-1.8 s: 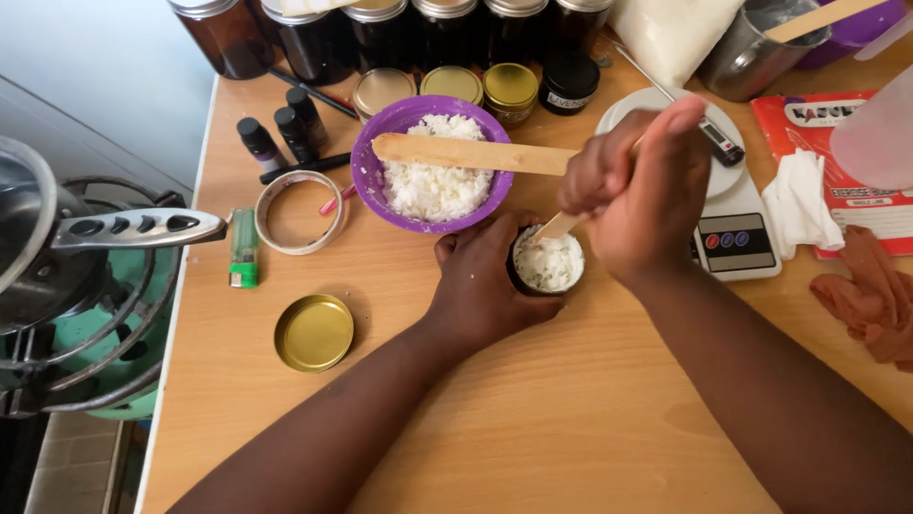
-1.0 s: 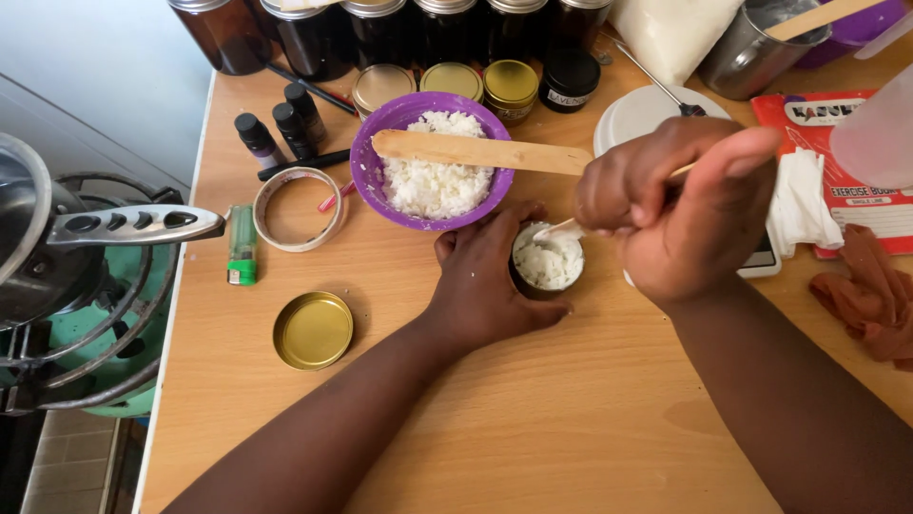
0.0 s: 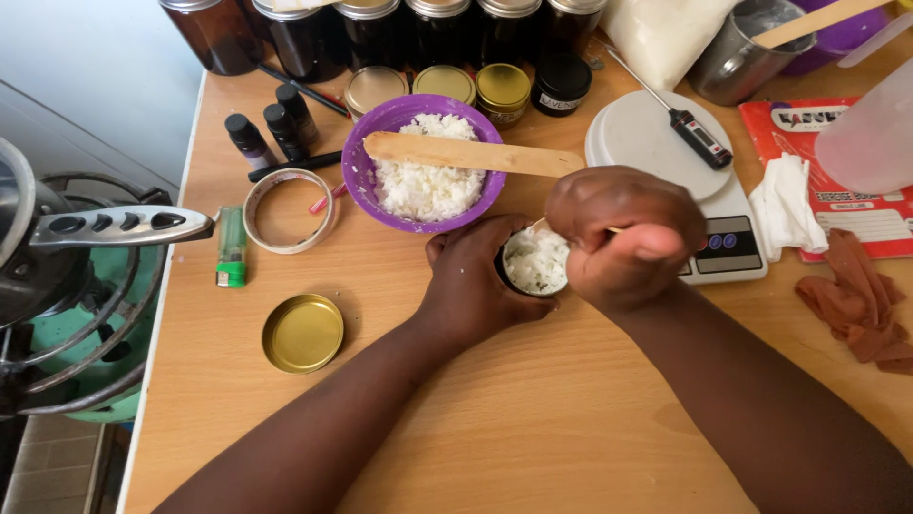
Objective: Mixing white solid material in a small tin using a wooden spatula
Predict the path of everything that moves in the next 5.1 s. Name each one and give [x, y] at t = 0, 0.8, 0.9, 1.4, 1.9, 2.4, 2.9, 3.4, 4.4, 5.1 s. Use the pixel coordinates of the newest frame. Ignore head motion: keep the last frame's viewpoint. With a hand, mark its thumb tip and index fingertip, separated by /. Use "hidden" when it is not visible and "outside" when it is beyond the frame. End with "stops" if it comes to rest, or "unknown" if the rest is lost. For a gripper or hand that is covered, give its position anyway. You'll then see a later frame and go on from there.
flat wooden spatula: [582, 227] [612, 191] [611, 198] [576, 274] [565, 223] [591, 184] [613, 176] [631, 172] [635, 175] [647, 168]
left hand: [551, 313]/[532, 235] [556, 316]/[525, 220] [552, 312]/[528, 217] [548, 307]/[535, 231] [549, 304]/[528, 225] [569, 311]/[525, 231] [544, 312]/[528, 219] [540, 300]/[538, 211] [572, 309]/[554, 208] [556, 302]/[529, 202]
right hand: [661, 243]/[591, 246] [718, 150]/[629, 215] [708, 166]/[623, 221] [603, 313]/[573, 282] [619, 205]/[564, 236] [689, 107]/[613, 174] [719, 104]/[635, 181] [754, 107]/[655, 188] [767, 114]/[651, 193] [804, 100]/[673, 179]

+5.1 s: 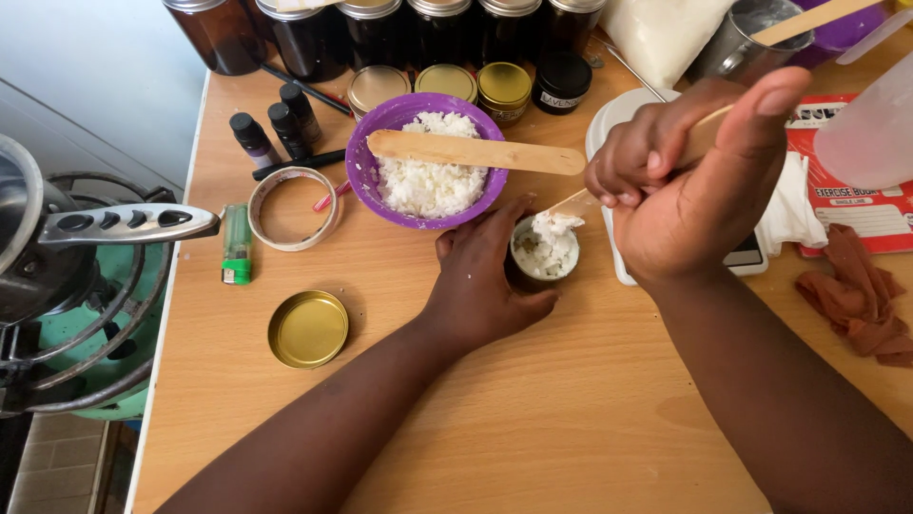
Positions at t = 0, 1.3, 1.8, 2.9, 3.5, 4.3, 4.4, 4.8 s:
flat wooden spatula: [645, 163] [598, 177] [618, 184] [596, 233] [599, 186] [626, 182] [624, 186] [584, 280]
left hand: [556, 299]/[529, 200] [558, 298]/[519, 216] [554, 302]/[528, 212] [551, 300]/[530, 219] [552, 296]/[526, 217] [557, 314]/[533, 212] [553, 302]/[535, 218] [551, 300]/[543, 239]
right hand: [796, 94]/[671, 174] [698, 111]/[628, 179] [744, 125]/[647, 198] [661, 240]/[600, 246] [697, 117]/[628, 191] [745, 123]/[648, 198] [731, 136]/[639, 205] [608, 314]/[565, 280]

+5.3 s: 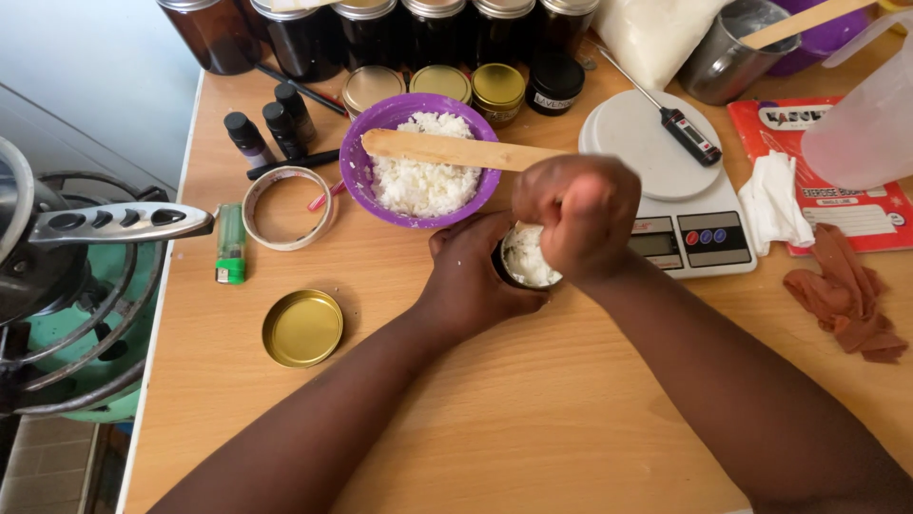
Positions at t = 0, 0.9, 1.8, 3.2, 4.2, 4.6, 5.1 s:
small round metal tin: [529, 257] [536, 254] [530, 253] [538, 248] [551, 235] [406, 62] [405, 79]
flat wooden spatula: [564, 214] [620, 176] [567, 230] [613, 198] [697, 109] outside [556, 66]
left hand: [543, 287]/[527, 238] [540, 300]/[532, 212] [546, 294]/[528, 215] [548, 292]/[529, 215] [579, 271]/[561, 212] [408, 121]/[401, 3] [402, 111]/[419, 22]
right hand: [581, 217]/[543, 239] [737, 135]/[640, 191] [603, 236]/[559, 239] [699, 192]/[622, 223] [838, 1]/[727, 74] outside [626, 51]/[581, 76]

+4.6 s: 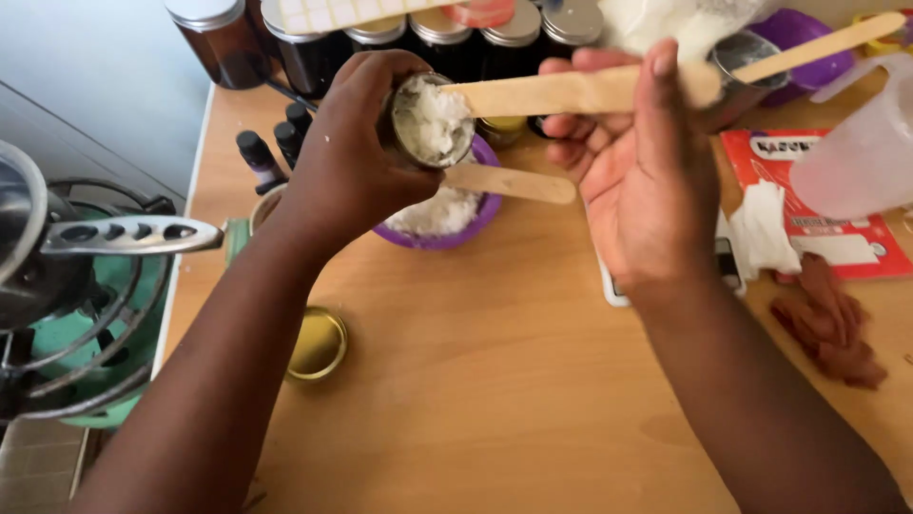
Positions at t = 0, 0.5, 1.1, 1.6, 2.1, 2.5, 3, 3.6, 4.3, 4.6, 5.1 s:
small round metal tin: [429, 123] [429, 138] [433, 155] [436, 139] [437, 147] [436, 149] [437, 147] [438, 146] [433, 129] stops
flat wooden spatula: [578, 93] [562, 136] [557, 177] [557, 150] [564, 146] [561, 152] [568, 153] [553, 152] [535, 156] stops
left hand: [428, 172]/[428, 76] [423, 162]/[445, 94] [442, 154]/[462, 112] [424, 139]/[457, 110] [430, 151]/[455, 125] [437, 152]/[451, 120] [427, 148]/[454, 125] [425, 153]/[453, 131] [423, 137]/[438, 115] stops
right hand: [667, 58]/[583, 60] [623, 131]/[583, 145] [588, 190]/[570, 186] [610, 129]/[580, 143] [614, 120]/[582, 140] [600, 136]/[570, 147] [603, 134]/[574, 151] [586, 131]/[561, 155] [591, 135]/[566, 143] [597, 134]/[585, 148] [580, 133]/[574, 147]

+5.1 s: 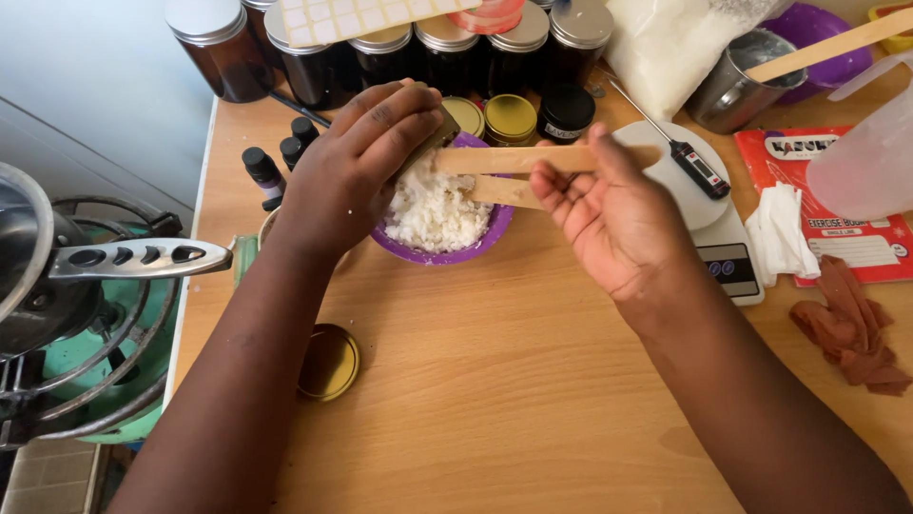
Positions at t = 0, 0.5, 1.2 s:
flat wooden spatula: [542, 158] [511, 224] [456, 261]
left hand: [427, 147]/[438, 115] [388, 152]/[429, 107] [402, 151]/[438, 99]
right hand: [593, 129]/[586, 143] [529, 252]/[525, 239] [467, 320]/[436, 286]

